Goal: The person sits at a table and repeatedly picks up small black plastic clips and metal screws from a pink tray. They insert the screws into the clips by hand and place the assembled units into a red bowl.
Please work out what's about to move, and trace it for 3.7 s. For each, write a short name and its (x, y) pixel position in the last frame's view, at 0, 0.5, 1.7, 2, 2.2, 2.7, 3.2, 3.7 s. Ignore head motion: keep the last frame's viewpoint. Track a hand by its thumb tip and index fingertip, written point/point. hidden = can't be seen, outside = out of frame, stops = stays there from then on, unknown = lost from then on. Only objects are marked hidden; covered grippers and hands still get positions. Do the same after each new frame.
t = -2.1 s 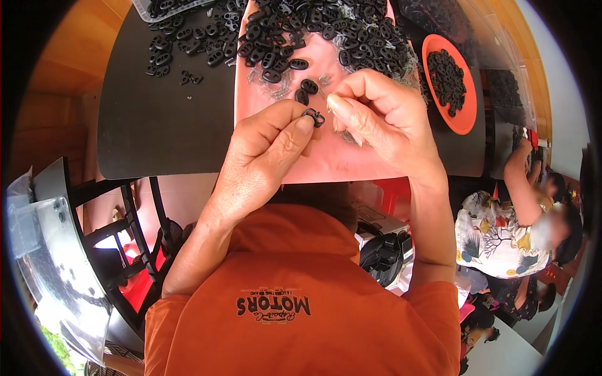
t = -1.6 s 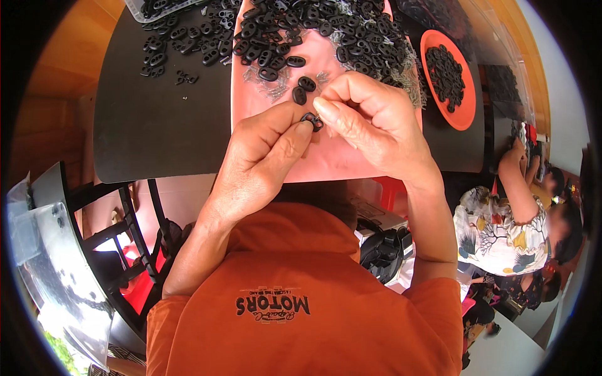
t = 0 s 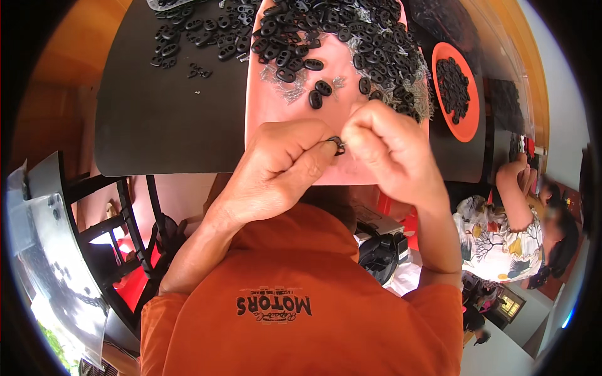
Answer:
black plastic two-hole clip insert: (336, 146) (307, 158) (241, 180) (250, 183) (246, 175) (255, 177) (250, 174) (259, 176)
small metal spring: (343, 144) (316, 152) (249, 175) (258, 180) (253, 172) (263, 172) (258, 169) (266, 172)
black oval clip housing: (313, 65) (293, 71) (234, 88) (217, 127) (216, 142) (234, 140) (262, 162) (267, 171)
left hand: (327, 149)/(324, 158) (297, 161)/(297, 169) (230, 185)/(237, 193) (239, 187)/(247, 194) (231, 178)/(247, 178) (245, 182)/(263, 178) (238, 173)/(255, 179) (252, 175)/(248, 194)
right hand: (344, 137)/(352, 134) (302, 72)/(307, 61) (238, 87)/(243, 82) (225, 122)/(221, 112) (232, 147)/(229, 144) (246, 141)/(242, 135) (268, 162)/(275, 164) (271, 160)/(282, 169)

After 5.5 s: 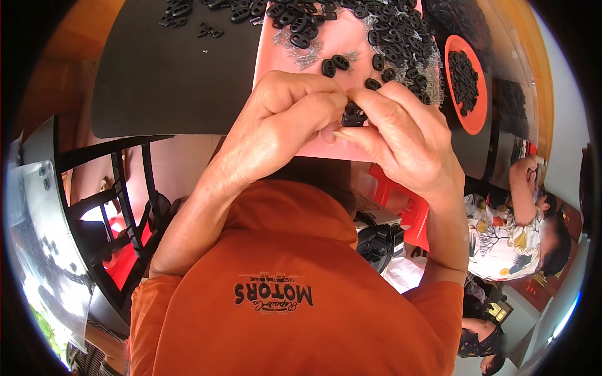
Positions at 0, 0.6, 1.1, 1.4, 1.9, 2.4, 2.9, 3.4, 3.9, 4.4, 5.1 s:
black plastic two-hole clip insert: (349, 118) (360, 120) (391, 110) (398, 104) hidden hidden hidden hidden hidden hidden hidden
black oval clip housing: (354, 112) (361, 119) (392, 107) (398, 103) hidden hidden hidden hidden hidden hidden hidden
black oval clip housing: (340, 62) (340, 62) (340, 62) (340, 62) (340, 62) (340, 62) (340, 62) (373, 32) (387, 29) (397, 29) (397, 29)
left hand: (333, 103)/(338, 125) (351, 105)/(346, 124) (379, 99)/(369, 118) (392, 91)/(378, 114) (388, 108)/(367, 124) (382, 113)/(359, 126) (372, 116)/(347, 128) (389, 108)/(366, 117) (393, 104)/(372, 115) stops
right hand: (344, 131)/(359, 97) (351, 129)/(380, 114) (396, 115)/(397, 102) (411, 97)/(407, 104) (493, 72)/(489, 76) (397, 60)/(400, 53) (387, 58)/(381, 44) (386, 40)/(374, 23) (403, 42)/(400, 34) (410, 36)/(405, 28) (425, 59)/(425, 54)

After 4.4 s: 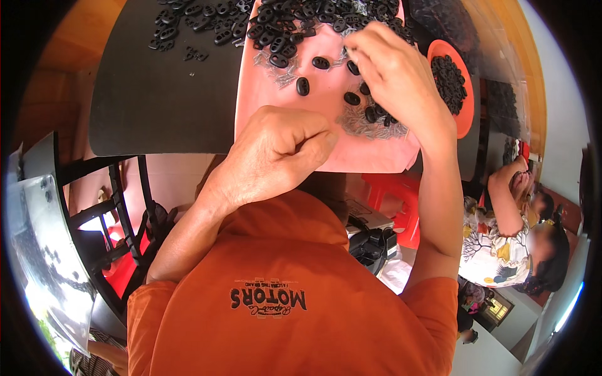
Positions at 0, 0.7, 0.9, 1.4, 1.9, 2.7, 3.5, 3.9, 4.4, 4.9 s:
left hand: (326, 137)/(303, 149) (326, 138)/(308, 147) (324, 137)/(307, 146) (323, 139)/(299, 147) (323, 141)/(297, 148) (319, 145)/(302, 153) (318, 142)/(295, 148) (310, 105)/(314, 111) (287, 95)/(293, 101) (270, 118)/(287, 113)
right hand: (359, 55)/(354, 47) (379, 77)/(379, 72) (383, 59)/(384, 48) (377, 39)/(369, 23) (365, 56)/(355, 39) (373, 52)/(360, 45) (313, 8)/(327, 10) (316, 45)/(328, 41) (299, 94)/(321, 103) (288, 143)/(304, 124)

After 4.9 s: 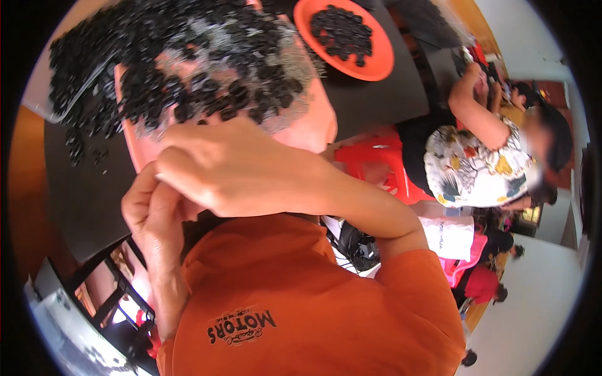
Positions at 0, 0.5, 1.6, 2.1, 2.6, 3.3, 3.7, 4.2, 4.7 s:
black plastic two-hole clip insert: hidden hidden (220, 165) (219, 161) (210, 158) stops
left hand: (167, 174)/(181, 161) (198, 184)/(204, 175) (206, 172)/(208, 174) (207, 169)/(207, 171) (202, 166)/(198, 174) (201, 163)/(200, 172) stops
right hand: (184, 188)/(181, 169) (210, 174)/(214, 164) (217, 78)/(210, 73) (197, 86)/(205, 78) (203, 78)/(207, 77) (211, 90)/(209, 83) (213, 92)/(212, 84) (231, 74)/(232, 69) (218, 80)/(221, 71)

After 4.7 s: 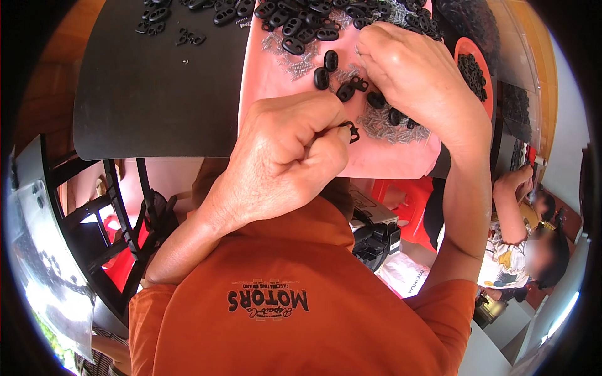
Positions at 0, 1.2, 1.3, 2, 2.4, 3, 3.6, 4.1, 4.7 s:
black plastic two-hole clip insert: (350, 133) (349, 131) (348, 129) (348, 109) (322, 119) (345, 112) (329, 122) (330, 122) (295, 139)
small metal spring: hidden hidden hidden (363, 89) (325, 109) (330, 112) (333, 114) (337, 120) hidden
left hand: (330, 132)/(326, 138) (329, 131)/(324, 139) (329, 131)/(322, 140) (337, 111)/(335, 125) (311, 122)/(308, 135) (335, 115)/(333, 125) (316, 124)/(310, 141) (320, 122)/(312, 139) (286, 139)/(283, 149)
right hand: (370, 55)/(380, 50) (377, 49)/(374, 41) (376, 47)/(373, 40) (378, 87)/(368, 78) (332, 102)/(335, 105) (351, 104)/(356, 106) (338, 110)/(343, 112) (334, 116)/(346, 117) (295, 130)/(307, 135)

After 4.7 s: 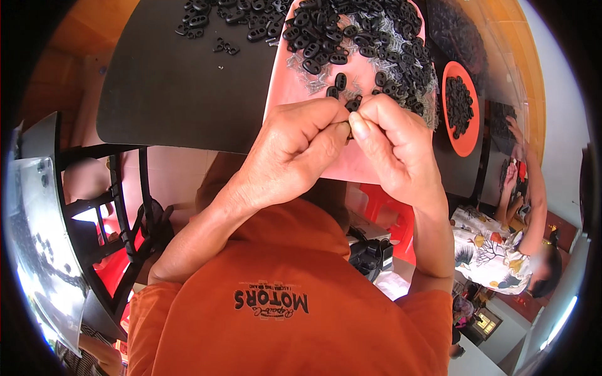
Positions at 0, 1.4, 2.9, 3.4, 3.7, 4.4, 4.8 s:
black plastic two-hole clip insert: (350, 132) (361, 116) (325, 128) (366, 113) (378, 107) (388, 98) (391, 92)
small metal spring: hidden (371, 115) (335, 126) (374, 110) hidden hidden hidden
black oval clip housing: (338, 58) (345, 56) (346, 123) (384, 108) (389, 104) (399, 94) (402, 83)
left hand: (341, 130)/(337, 141) (350, 122)/(348, 127) (318, 126)/(319, 140) (361, 113)/(357, 128) (375, 107)/(370, 121) (382, 99)/(385, 111) (374, 91)/(386, 99)
right hand: (353, 121)/(364, 127) (353, 63)/(362, 52) (350, 114)/(355, 126) (386, 100)/(386, 110) (390, 98)/(392, 108) (396, 93)/(403, 95) (375, 109)/(400, 72)

